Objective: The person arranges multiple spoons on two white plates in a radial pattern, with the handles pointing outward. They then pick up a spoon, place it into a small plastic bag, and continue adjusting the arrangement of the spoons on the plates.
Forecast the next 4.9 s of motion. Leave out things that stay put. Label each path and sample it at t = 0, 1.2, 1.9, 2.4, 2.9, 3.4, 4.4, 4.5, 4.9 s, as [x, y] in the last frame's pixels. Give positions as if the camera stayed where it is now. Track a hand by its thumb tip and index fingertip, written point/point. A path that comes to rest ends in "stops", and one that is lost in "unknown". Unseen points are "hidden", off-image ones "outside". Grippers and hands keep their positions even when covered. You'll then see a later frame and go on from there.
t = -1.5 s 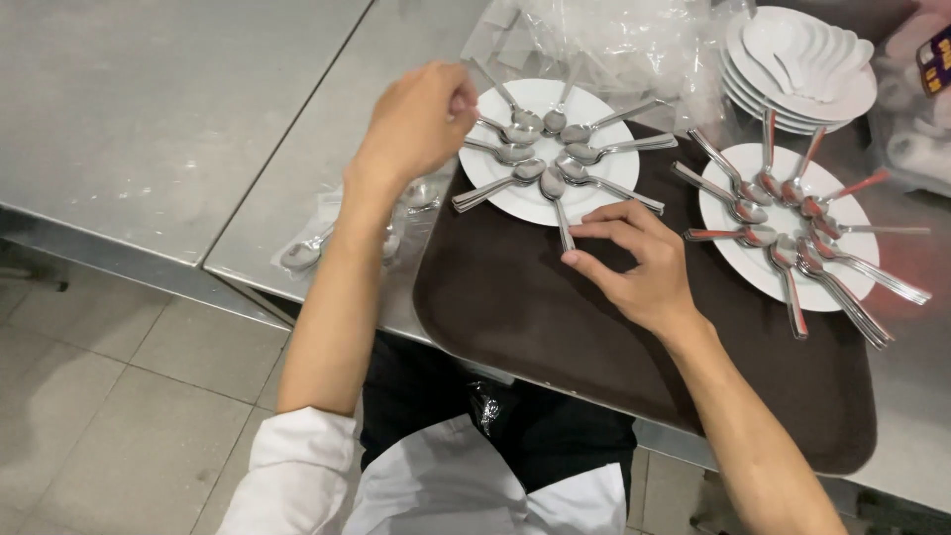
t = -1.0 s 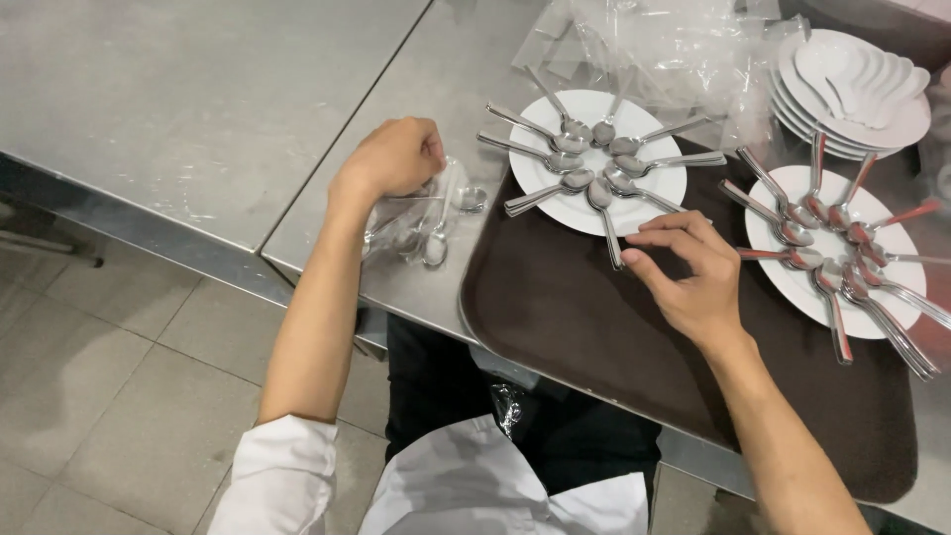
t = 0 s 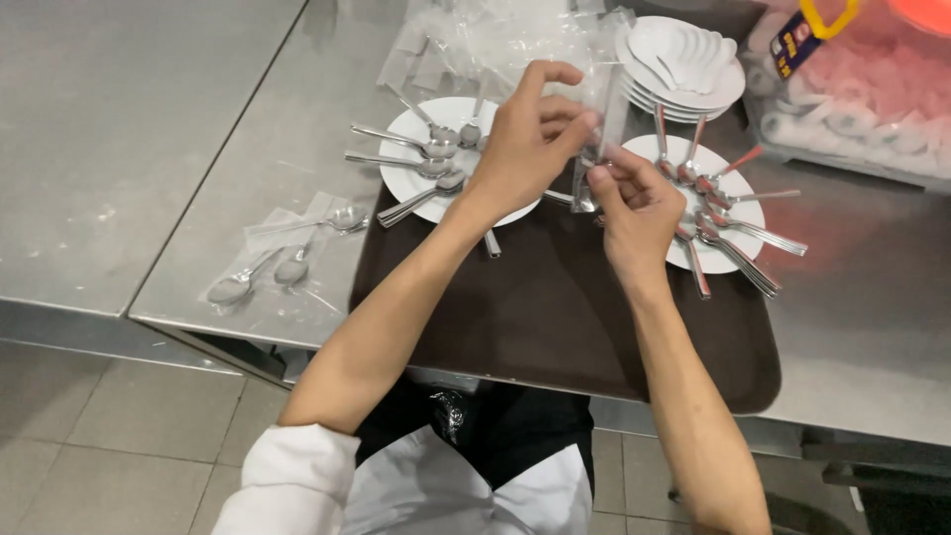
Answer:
small metal spoon: [596, 146] [581, 140] [585, 166] [594, 166] [596, 167] [594, 167] [602, 170] [603, 171] [621, 169]
clear plastic sleeve: [600, 134] [578, 131] [587, 166] [596, 168] [602, 165] [597, 168] [580, 204] [579, 204] [601, 184]
left hand: [587, 116]/[576, 91] [580, 150]/[572, 74] [576, 175]/[582, 160] [576, 167]/[587, 161] [577, 180]/[583, 165] [576, 182]/[584, 170] [584, 184]/[594, 168] [582, 184]/[591, 167] [589, 194]/[605, 180]
right hand: [595, 168]/[603, 149] [602, 164]/[601, 162] [610, 163]/[622, 137] [613, 160]/[642, 133] [616, 163]/[639, 134] [619, 162]/[637, 135] [624, 158]/[629, 149] [625, 158]/[630, 150] [651, 157]/[655, 150]

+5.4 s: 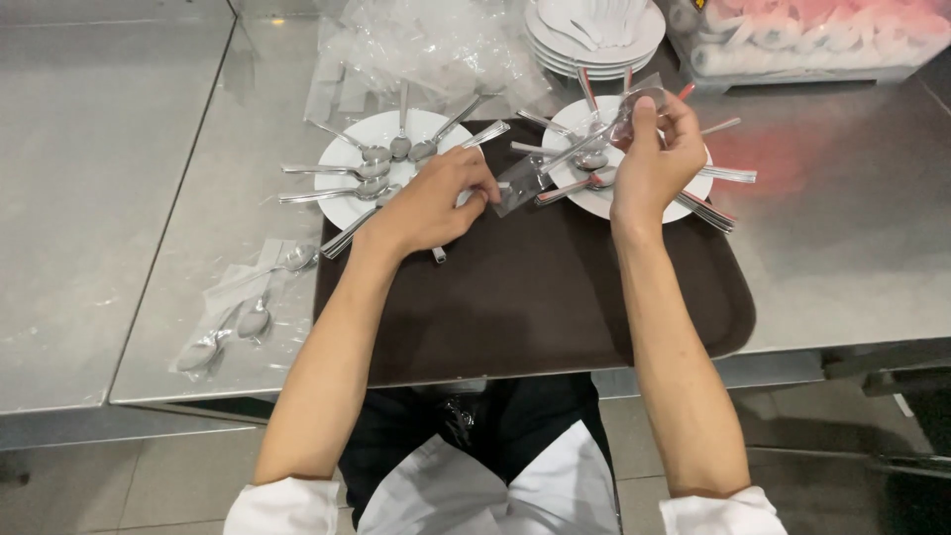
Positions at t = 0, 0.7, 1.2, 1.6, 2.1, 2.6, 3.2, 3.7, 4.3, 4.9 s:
small metal spoon: [594, 137] [555, 149] [546, 153] [544, 158] [536, 168] [533, 181] [513, 184] [417, 114] [401, 114] [382, 79]
clear plastic sleeve: [572, 152] [549, 155] [526, 183] [532, 175] [527, 175] [567, 144] [642, 85] outside outside outside
left hand: [478, 195]/[493, 207] [505, 155]/[500, 184] [512, 214]/[512, 200] [520, 228]/[507, 203] [511, 234]/[515, 204] [514, 246]/[520, 221] [485, 223]/[503, 203] [416, 161]/[414, 136] [384, 147]/[388, 124] [380, 122]/[371, 105]
right hand: [649, 102]/[648, 98] [597, 104]/[601, 98] [586, 111]/[590, 102] [583, 113]/[584, 103] [583, 117]/[569, 106] [622, 102]/[606, 86] [686, 79]/[687, 59] outside outside outside

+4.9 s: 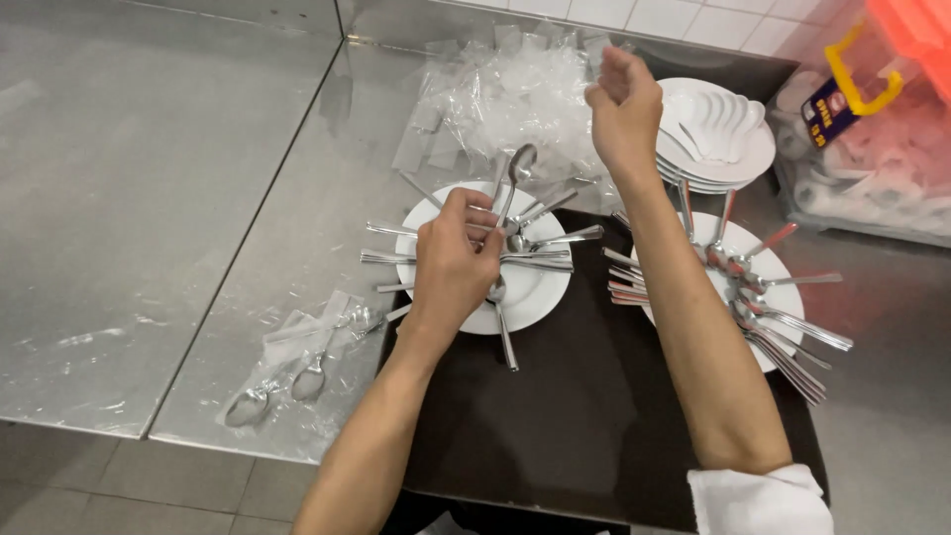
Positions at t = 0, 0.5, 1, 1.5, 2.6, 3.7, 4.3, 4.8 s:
small metal spoon: [511, 189] [562, 228] [554, 260] [504, 322] stops
stack of metal spoons: [398, 309] [398, 309] [398, 309] [398, 309] [438, 301] [436, 307] [436, 305] [433, 299]
left hand: [497, 231]/[492, 210] [572, 310]/[562, 260] [466, 282]/[467, 271] [400, 286]/[400, 283] [396, 302]/[412, 292] [435, 333]/[420, 301] [424, 334]/[422, 310] [416, 324]/[413, 306]
right hand: [593, 95]/[607, 53] [560, 267]/[567, 241] [560, 293]/[555, 278] [515, 334]/[514, 305] [502, 350]/[499, 326] [506, 342]/[498, 322] [489, 349]/[495, 325] [501, 351]/[503, 330]

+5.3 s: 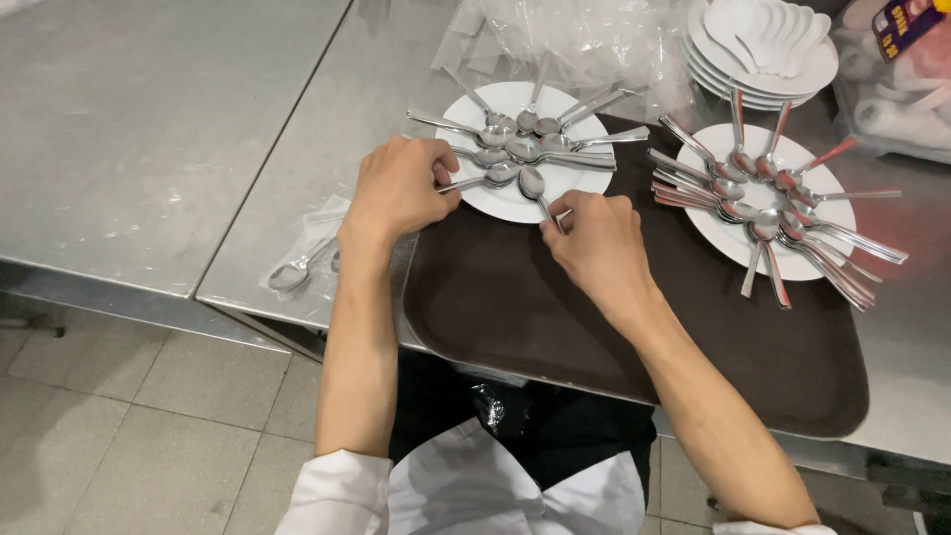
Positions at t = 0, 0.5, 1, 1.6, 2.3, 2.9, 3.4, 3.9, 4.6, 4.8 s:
small metal spoon: [544, 207] [537, 210] [546, 227] [548, 224] [541, 208] stops
stack of metal spoons: [544, 210] [537, 213] [547, 229] [549, 227] [543, 210] stops
stack of metal spoons: [562, 156] [562, 156] [562, 156] [552, 154] [556, 156] [553, 160] [560, 162] [577, 169] stops
left hand: [454, 199]/[454, 174] [480, 196]/[496, 175] [528, 206]/[542, 219] [526, 202]/[549, 219] [481, 137]/[494, 125] stops
right hand: [552, 228]/[557, 212] [545, 228]/[548, 214] [598, 188]/[597, 175] [580, 171]/[573, 156] [578, 178]/[575, 158] [572, 182]/[574, 164] [575, 177]/[581, 167] [601, 183]/[599, 170] [634, 134]/[624, 127] [658, 147]/[628, 148]

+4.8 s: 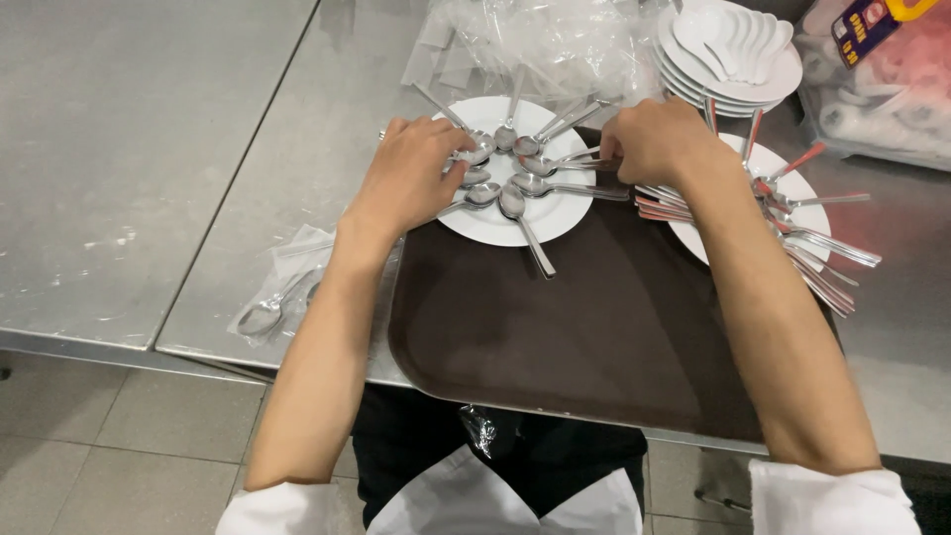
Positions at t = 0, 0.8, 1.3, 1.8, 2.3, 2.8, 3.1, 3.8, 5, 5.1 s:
stack of metal spoons: [571, 160] [565, 160] [564, 160] [570, 151] [577, 135] [588, 117] stops
stack of metal spoons: [554, 128] [554, 128] [554, 128] [554, 128] [554, 128] [571, 117] [573, 115] [582, 115] hidden hidden
stack of metal spoons: [474, 153] [474, 153] [474, 153] [474, 153] [474, 153] [474, 153] [474, 153] [474, 153] [434, 142] [433, 140]
left hand: [462, 162]/[472, 150] [458, 166]/[469, 150] [458, 165]/[468, 150] [458, 160]/[470, 148] [515, 130]/[526, 117] [546, 112]/[555, 102] [549, 114]/[559, 99] [545, 116]/[564, 113] [387, 129]/[370, 140] [385, 129]/[371, 139]
right hand: [641, 162]/[611, 162] [620, 166]/[613, 156] [620, 173]/[613, 163] [627, 146]/[610, 143] [615, 143]/[606, 133] [590, 95]/[586, 94] [586, 92]/[581, 83] [600, 101]/[599, 97] [488, 157]/[478, 147] [488, 157]/[479, 147]

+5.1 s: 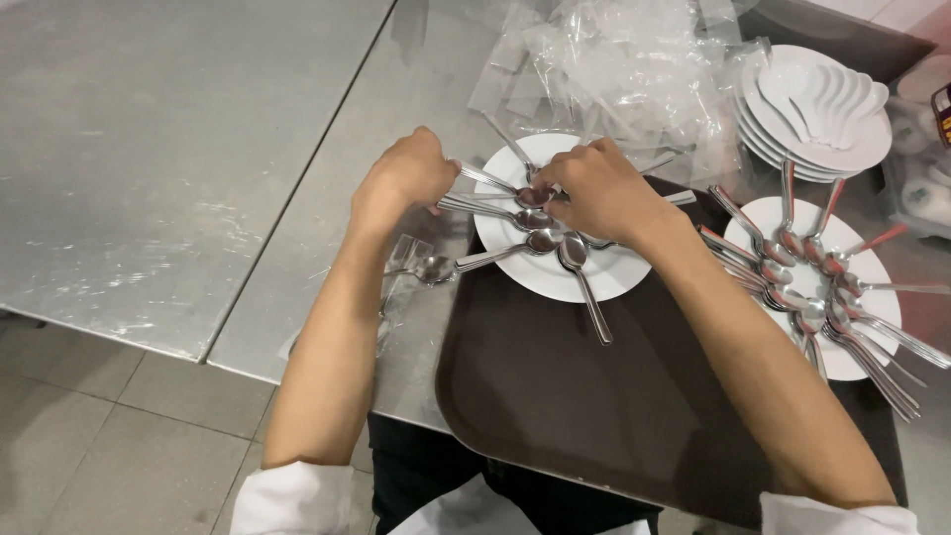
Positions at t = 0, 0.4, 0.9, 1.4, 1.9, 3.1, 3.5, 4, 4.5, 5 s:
stack of metal spoons: [746, 278] [746, 278] [746, 278] [746, 278] [746, 278] [746, 278] [746, 278] [746, 278] [766, 293] [770, 296]
left hand: [451, 168]/[433, 173] [443, 156]/[430, 153] [447, 148]/[433, 134] [443, 158]/[453, 139] [444, 173]/[455, 149] [443, 172]/[453, 143] [429, 115]/[454, 87] [722, 256]/[730, 247] [724, 290]/[734, 270] [727, 282]/[729, 280]
right hand: [552, 207]/[543, 195] [552, 209]/[542, 188] [552, 208]/[540, 180] [536, 203]/[529, 185] [521, 201]/[518, 178] [517, 182]/[510, 155] [758, 172]/[774, 153] [855, 301]/[849, 282] [836, 321]/[825, 309] [834, 314]/[831, 299]

